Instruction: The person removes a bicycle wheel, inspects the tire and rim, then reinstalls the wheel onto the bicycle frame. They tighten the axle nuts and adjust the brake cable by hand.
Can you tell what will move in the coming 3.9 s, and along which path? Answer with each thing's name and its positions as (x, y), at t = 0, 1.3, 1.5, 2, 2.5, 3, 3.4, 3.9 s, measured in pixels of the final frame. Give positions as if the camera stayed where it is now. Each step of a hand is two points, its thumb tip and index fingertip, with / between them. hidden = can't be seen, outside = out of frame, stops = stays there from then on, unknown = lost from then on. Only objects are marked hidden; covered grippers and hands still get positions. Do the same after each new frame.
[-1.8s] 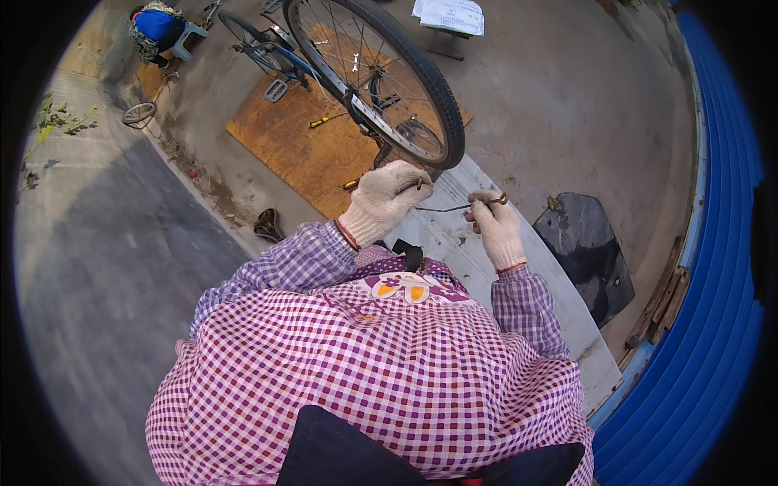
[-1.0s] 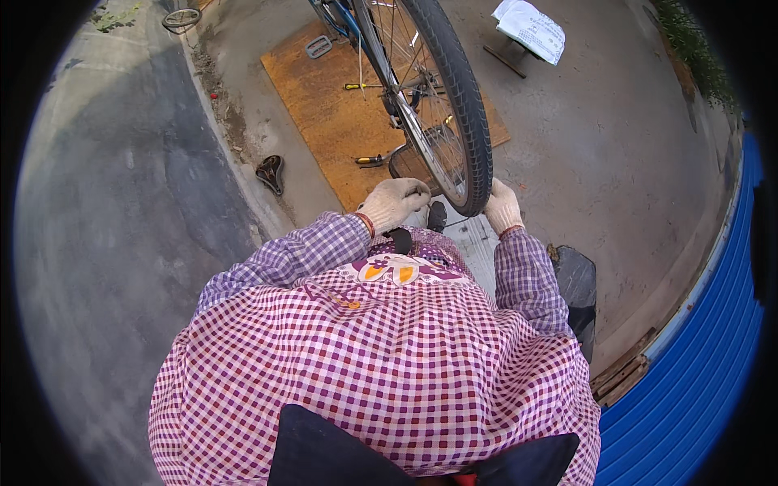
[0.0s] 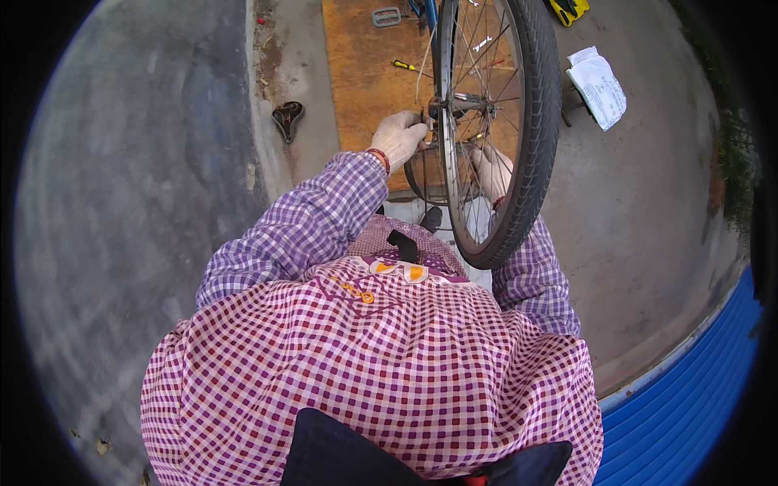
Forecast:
thin rusty metal basket stay: (459, 182) (434, 179) (426, 179) (496, 188) (546, 144) (555, 143) (562, 144) (572, 145)
left hand: (423, 128)/(424, 128) (399, 116)/(398, 120) (395, 117)/(395, 120) (483, 118)/(481, 125) (489, 128)/(494, 126) (522, 125)/(512, 129) (529, 123)/(509, 122) (534, 125)/(524, 135)

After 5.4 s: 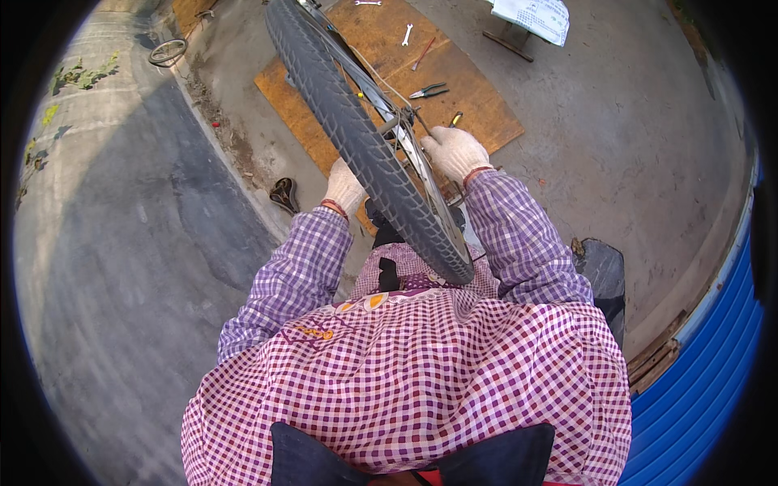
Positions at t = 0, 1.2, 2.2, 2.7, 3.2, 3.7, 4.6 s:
blue bicycle's front wheel and fork: (368, 131) (368, 131) (368, 131) (368, 131) (368, 131) (441, 134) (442, 132)
thin rusty metal basket stay: (428, 134) hidden hidden hidden hidden (432, 228) (531, 165)
left hand: (370, 145)/(374, 156) (439, 193)/(403, 146) (650, 367)/(645, 293) (612, 406)/(633, 363) (433, 243)/(433, 226) (381, 237)/(367, 191) (452, 199)/(447, 167)
right hand: (425, 141)/(435, 143) (591, 113)/(560, 78) unknown

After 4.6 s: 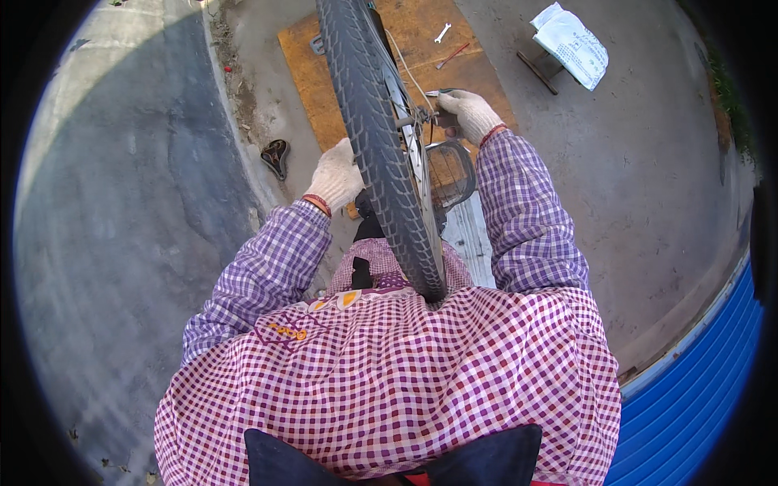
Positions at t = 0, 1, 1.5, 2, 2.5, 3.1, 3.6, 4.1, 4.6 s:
blue bicycle's front wheel and fork: (389, 128) (411, 128) (411, 127) (401, 126) (398, 130) (382, 128) (372, 134) (355, 131) (339, 143)
thin rusty metal basket stay: (432, 136) (458, 135) (457, 134) (445, 137) (402, 151) (353, 168) (331, 182) (298, 192) (271, 210)
left hand: (364, 159)/(364, 138) (391, 156)/(388, 138) (389, 159)/(384, 135) (387, 161)/(384, 136) (345, 171)/(339, 136) (257, 162)/(261, 158) (262, 167)/(266, 178) (237, 168)/(247, 178) (224, 183)/(235, 200)
right hand: (437, 97)/(434, 106) (457, 90)/(462, 103) (454, 90)/(457, 102) (442, 94)/(445, 103) (408, 103)/(406, 111) (349, 132)/(356, 135) (327, 135)/(328, 134) (282, 146)/(291, 139) (256, 165)/(268, 159)

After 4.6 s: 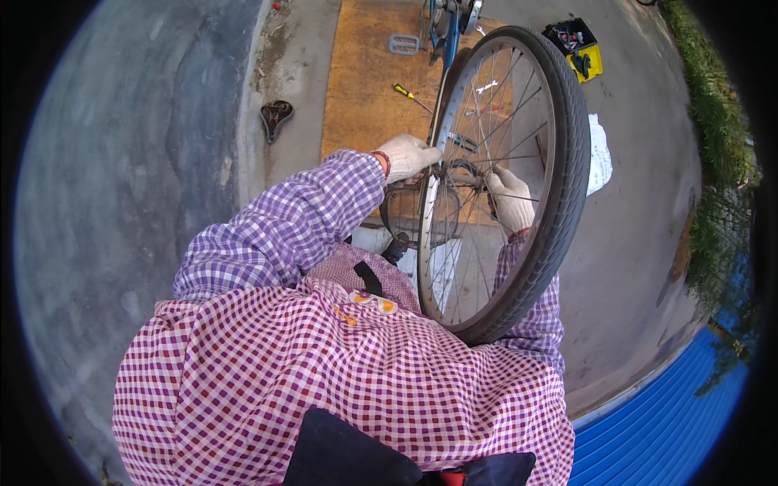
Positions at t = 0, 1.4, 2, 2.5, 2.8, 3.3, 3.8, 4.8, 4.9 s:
blue bicycle's front wheel and fork: (486, 180) (565, 192) (555, 195) (551, 193) (545, 194) (536, 191) (547, 195) (555, 190) (553, 186)
left hand: (441, 152)/(427, 169) (560, 181)/(548, 192) (547, 189)/(535, 193) (535, 180)/(523, 179) (529, 183)/(520, 181) (515, 189)/(505, 179) (531, 203)/(524, 194) (550, 186)/(538, 187) (550, 186)/(535, 182)
right hand: (492, 169)/(485, 167) (604, 199)/(592, 190) (597, 203)/(588, 194) (602, 202)/(591, 198) (599, 203)/(587, 201) (590, 198)/(581, 203) (583, 194)/(577, 198) (588, 198)/(586, 192) (586, 197)/(584, 191)

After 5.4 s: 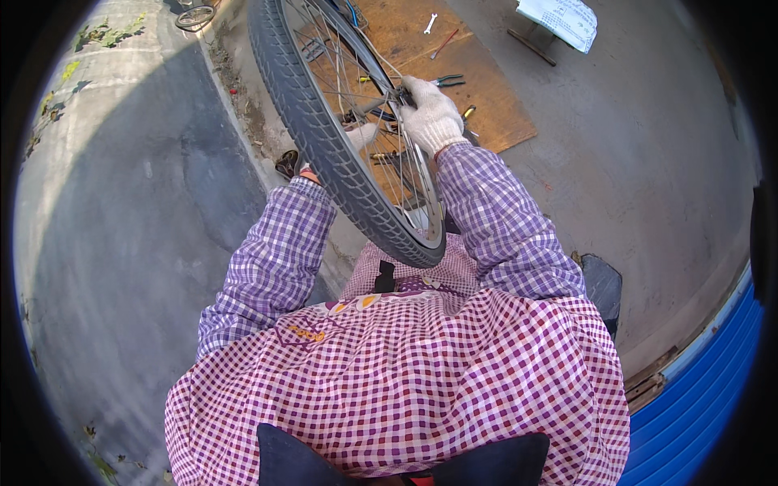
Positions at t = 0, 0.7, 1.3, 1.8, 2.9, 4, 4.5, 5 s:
blue bicycle's front wheel and fork: (359, 119) (326, 108) (290, 76) (264, 59) (206, 96) (244, 100) (228, 108) (257, 103)
left hand: (374, 126)/(355, 126) (294, 125)/(269, 138) (313, 70)/(292, 75) (310, 46)/(282, 40) (215, 94)/(201, 77) (257, 98)/(241, 72) (216, 121)/(199, 80) (167, 128)/(166, 84)
right hand: (406, 106)/(406, 82) (325, 107)/(331, 102) (371, 75)/(372, 56) (359, 49)/(363, 24) (285, 99)/(286, 66) (333, 64)/(331, 42) (300, 68)/(298, 45) (320, 75)/(321, 47)

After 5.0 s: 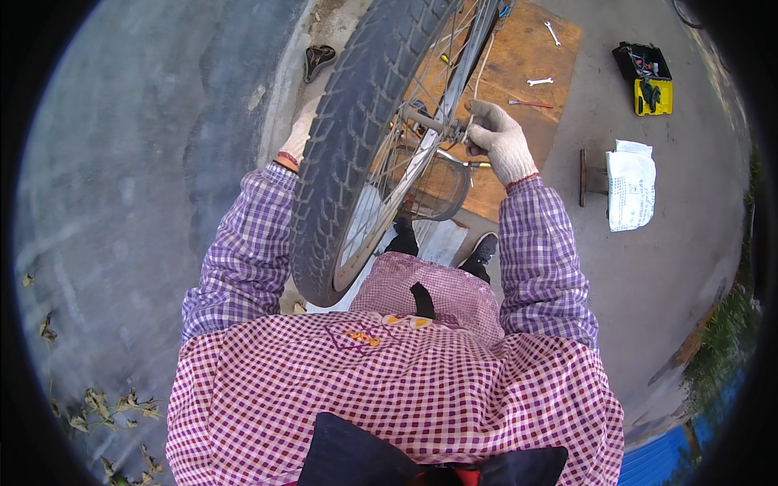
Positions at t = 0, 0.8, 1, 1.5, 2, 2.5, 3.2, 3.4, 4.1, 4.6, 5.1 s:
blue bicycle's front wheel and fork: (395, 128) (433, 58) (65, 99) stops
left hand: (366, 118)/(355, 84) (428, 249)/(415, 236) (452, 234)/(440, 216) (415, 252)/(403, 239) unknown
right hand: (470, 128)/(468, 107) (553, 125)/(553, 110) (563, 134)/(563, 125) (669, 113)/(672, 114) (674, 98)/(678, 98) (682, 120)/(681, 124) unknown

